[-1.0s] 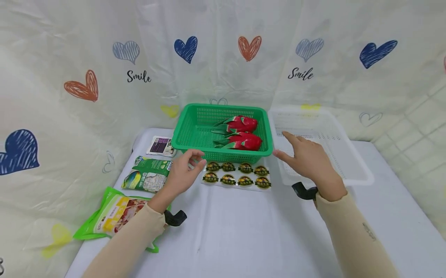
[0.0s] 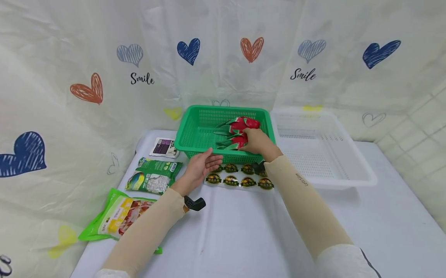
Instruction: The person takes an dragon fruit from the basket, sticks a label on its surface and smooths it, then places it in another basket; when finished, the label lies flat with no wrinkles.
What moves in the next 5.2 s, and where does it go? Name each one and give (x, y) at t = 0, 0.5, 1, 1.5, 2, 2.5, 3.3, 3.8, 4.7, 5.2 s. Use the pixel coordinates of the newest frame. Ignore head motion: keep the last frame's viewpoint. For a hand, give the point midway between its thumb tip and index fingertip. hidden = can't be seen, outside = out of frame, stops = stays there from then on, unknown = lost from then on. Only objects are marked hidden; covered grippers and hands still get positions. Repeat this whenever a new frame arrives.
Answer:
red dragon fruit: (240, 142) (240, 142) (242, 138) (244, 135) (251, 147) (255, 188) (253, 218) (256, 219) (261, 219) (261, 219)
oval gold and black label: (215, 167) (215, 167) (215, 167) (215, 167) (215, 167) (215, 167) (215, 167) (215, 167) (223, 167) (225, 167)
left hand: (221, 151) (220, 151) (219, 150) (218, 150) (218, 150) (218, 149) (218, 148) (219, 152) (221, 165) (226, 168)
right hand: (246, 142) (246, 142) (247, 137) (251, 132) (259, 146) (262, 188) (258, 219) (259, 210) (250, 168) (243, 169)

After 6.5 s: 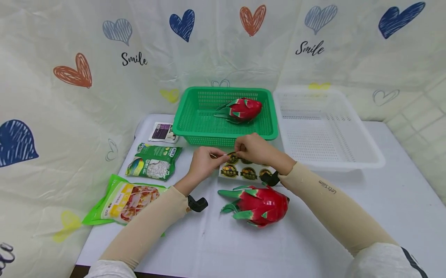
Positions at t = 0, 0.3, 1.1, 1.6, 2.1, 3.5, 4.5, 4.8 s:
oval gold and black label: (232, 158) (232, 158) (239, 157) (246, 159) (263, 177) (277, 197) (276, 196) (275, 199)
left hand: (235, 157) (235, 158) (231, 156) (224, 149) (259, 177) (273, 194) (278, 192) (275, 195)
right hand: (242, 155) (242, 156) (250, 156) (262, 159) (276, 175) (291, 198) (292, 196) (289, 198)

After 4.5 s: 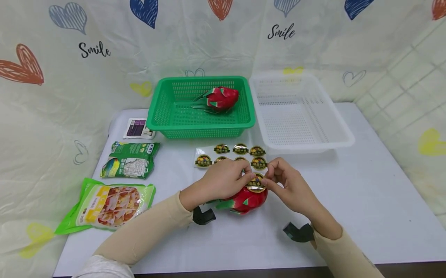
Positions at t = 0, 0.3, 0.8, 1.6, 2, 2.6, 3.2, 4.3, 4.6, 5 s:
oval gold and black label: (256, 183) (255, 187) (256, 187) (255, 188) (255, 187) (254, 189) (255, 189) (253, 189) (252, 190) (250, 194)
left hand: (258, 179) (255, 183) (255, 189) (255, 186) (254, 181) (254, 183) (254, 187) (252, 161) (255, 120) (261, 109)
right hand: (271, 181) (268, 184) (267, 191) (270, 187) (268, 182) (272, 187) (274, 190) (256, 191) (248, 197) (241, 198)

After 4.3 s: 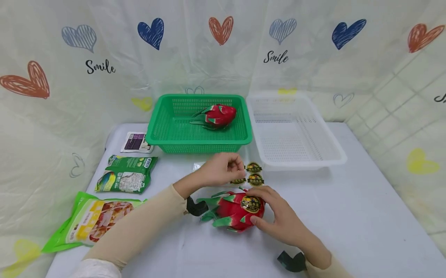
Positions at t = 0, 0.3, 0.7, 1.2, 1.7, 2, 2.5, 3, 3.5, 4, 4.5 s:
red dragon fruit: (240, 212) (240, 212) (237, 212) (238, 214) (260, 198) (282, 176) (299, 143) (298, 136) (293, 133) stops
oval gold and black label: (251, 204) (250, 205) (247, 209) (250, 208) (278, 192) (301, 167) (316, 132) (310, 123) (302, 122) stops
left hand: (250, 175) (252, 135) (258, 124) stops
right hand: (254, 206) (246, 212) (238, 212) (239, 213) (265, 197) (290, 172) (308, 136) (303, 127) (296, 127) stops

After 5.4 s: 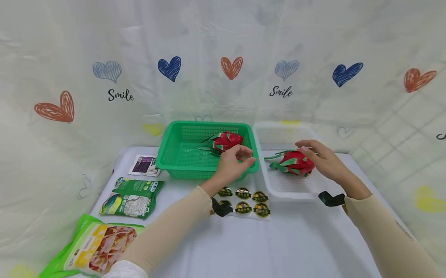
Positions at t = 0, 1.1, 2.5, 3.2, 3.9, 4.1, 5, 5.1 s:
red dragon fruit: (226, 141) (226, 141) (223, 143) (220, 142) (223, 142) (228, 144) (238, 184) (237, 192)
left hand: (259, 157) (200, 167) (198, 167) (197, 166) stops
right hand: (306, 147) (260, 158) (227, 138) (222, 138) (228, 136) (232, 139) (242, 182) (242, 189)

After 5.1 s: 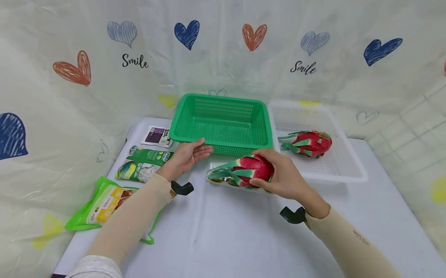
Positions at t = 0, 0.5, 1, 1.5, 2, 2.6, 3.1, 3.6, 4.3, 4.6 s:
red dragon fruit: (252, 171) (251, 202) (246, 213) (240, 207) (245, 204) stops
sheet of gold labels: (230, 183) (230, 183) (230, 183) (230, 183) (230, 183) (230, 183) (248, 177) stops
oval gold and black label: (235, 168) (235, 168) (235, 168) (235, 168) (235, 168) (235, 168) (236, 169) (237, 165) (241, 167) (244, 167)
left hand: (212, 141) (211, 141) (212, 141) (212, 141) (212, 141) (229, 159) (233, 169) (235, 165) stops
right hand: (257, 169) (256, 199) (250, 209) (247, 202) (250, 200) (268, 165) (255, 166) (249, 163) (251, 165) (253, 164)

